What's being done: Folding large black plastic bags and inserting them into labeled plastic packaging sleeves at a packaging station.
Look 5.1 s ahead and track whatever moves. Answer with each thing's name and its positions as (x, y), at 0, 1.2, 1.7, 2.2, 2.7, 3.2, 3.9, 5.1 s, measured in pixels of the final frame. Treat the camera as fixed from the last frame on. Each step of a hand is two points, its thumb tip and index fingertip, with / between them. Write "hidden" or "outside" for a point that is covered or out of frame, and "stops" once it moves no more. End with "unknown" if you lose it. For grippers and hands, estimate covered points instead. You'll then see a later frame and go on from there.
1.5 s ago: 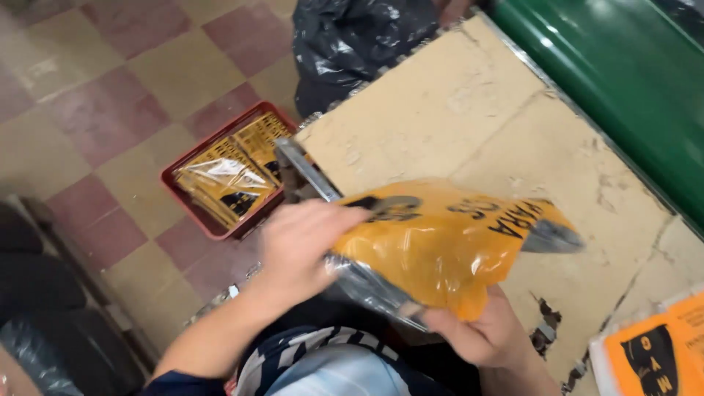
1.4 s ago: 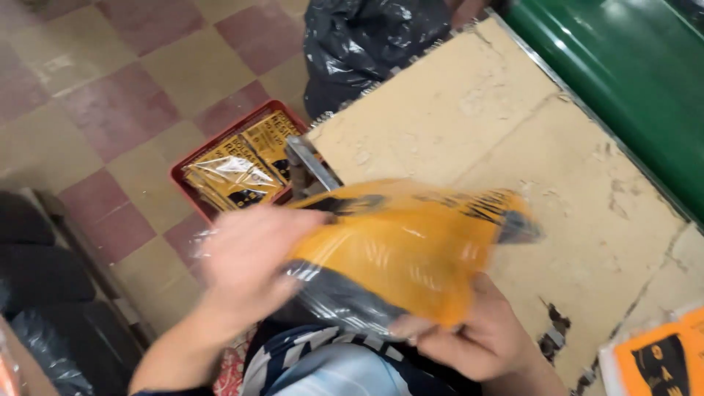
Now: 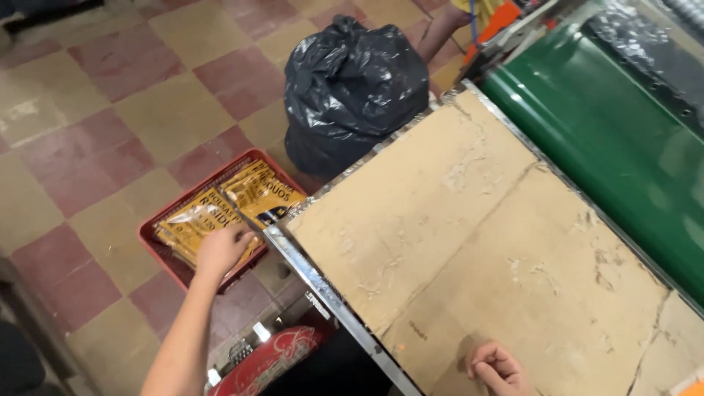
large black plastic bag: (655, 49) (655, 49) outside (674, 388) outside (613, 291) (532, 324) (523, 315)
left hand: (254, 232)/(251, 239) (589, 164)/(568, 166) (662, 191)/(643, 181) unknown
right hand: (479, 362)/(477, 367) outside outside outside outside outside outside (645, 316)/(678, 322)

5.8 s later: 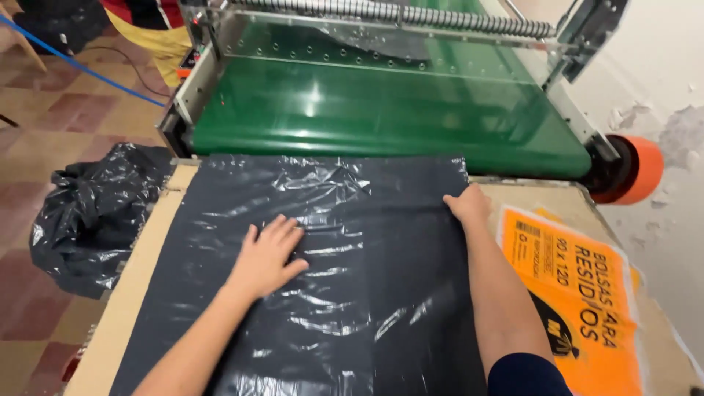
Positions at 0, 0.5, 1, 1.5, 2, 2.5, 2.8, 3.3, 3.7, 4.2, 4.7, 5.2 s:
large black plastic bag: (324, 280) (325, 279) (324, 342) (320, 337) (333, 322) (326, 332) (327, 363) (317, 364) (322, 357) (327, 360) outside (408, 382)
left hand: (303, 263)/(296, 233) (290, 262)/(288, 233) (158, 272)/(166, 244) (318, 231)/(317, 218) (235, 229)/(233, 228) (160, 237)/(148, 239) outside/(154, 395) (359, 355)/(354, 314) (246, 338)/(222, 297) outside (290, 365)/outside (326, 346)/(307, 356)
right hand: (442, 197)/(467, 191) (448, 184)/(461, 169) (486, 283)/(480, 285) (421, 236)/(423, 229) (442, 226)/(448, 225) (508, 245)/(511, 248) (514, 389)/outside (324, 329)/(329, 298) (408, 327)/(430, 290) outside/(298, 393) outside outside

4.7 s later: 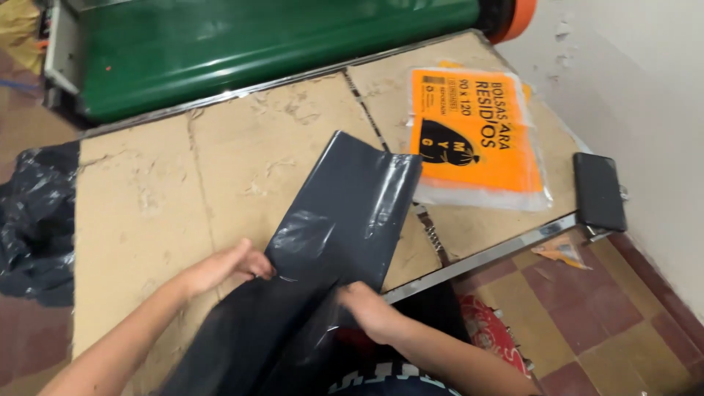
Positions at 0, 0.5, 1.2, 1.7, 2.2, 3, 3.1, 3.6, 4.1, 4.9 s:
large black plastic bag: (313, 259) (350, 222) (400, 226) (416, 257) (428, 254) (451, 105) (446, 102) (392, 259) (370, 269) (346, 224)
orange printed packaging sleeve: (475, 134) (475, 134) (475, 134) (481, 136) (484, 135) (324, 148) (273, 156) (235, 165) (233, 168) (217, 167)
left hand: (248, 244)/(269, 275) (278, 226)/(268, 241) (419, 179)/(400, 183) (450, 169)/(446, 172) (446, 164)/(449, 173) (266, 210)/(269, 207) (251, 229)/(254, 224) (280, 220)/(260, 220) (258, 231)/(249, 234) (249, 247)/(242, 248)
right hand: (335, 295)/(323, 293) (411, 268)/(390, 256) (453, 242)/(446, 217) (469, 282)/(455, 275) (477, 277)/(459, 264) (469, 124)/(481, 118) (472, 121)/(486, 116) (470, 254)/(475, 228) (435, 253)/(443, 239) (384, 252)/(381, 251)

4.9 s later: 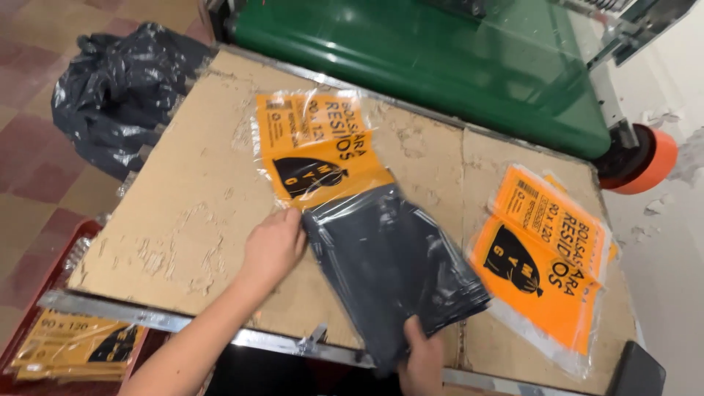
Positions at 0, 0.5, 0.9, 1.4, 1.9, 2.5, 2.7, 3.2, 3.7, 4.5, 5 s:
large black plastic bag: (391, 267) (327, 277) (333, 331) (338, 280) (170, 367) outside outside hidden hidden hidden hidden
orange printed packaging sleeve: (319, 148) (317, 153) (333, 236) (334, 215) (265, 268) outside outside outside outside hidden hidden
left hand: (298, 231)/(292, 228) (264, 227)/(263, 223) (264, 338)/(262, 348) (270, 288)/(256, 302) (277, 333)/(254, 273) outside outside outside (56, 338)/(56, 331) (366, 199)/(367, 195) (375, 186)/(375, 184)
right hand: (413, 317)/(406, 311) (383, 203)/(380, 204) (401, 323)/(390, 323) (401, 267)/(407, 278) (327, 322)/(316, 333) (182, 385)/(184, 395) (234, 334)/(233, 344) (280, 306)/(283, 312) (320, 317)/(322, 321) (477, 232)/(488, 220) (469, 227)/(477, 209)

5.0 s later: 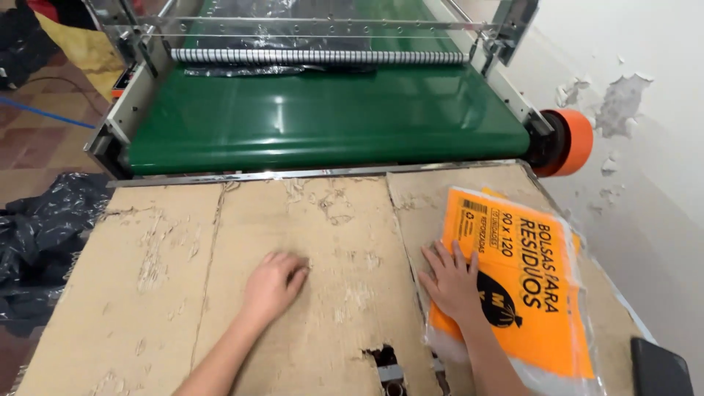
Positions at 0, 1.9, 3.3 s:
large black plastic bag: (280, 38) (256, 319) (258, 253)
left hand: (303, 271)/(304, 268) outside outside

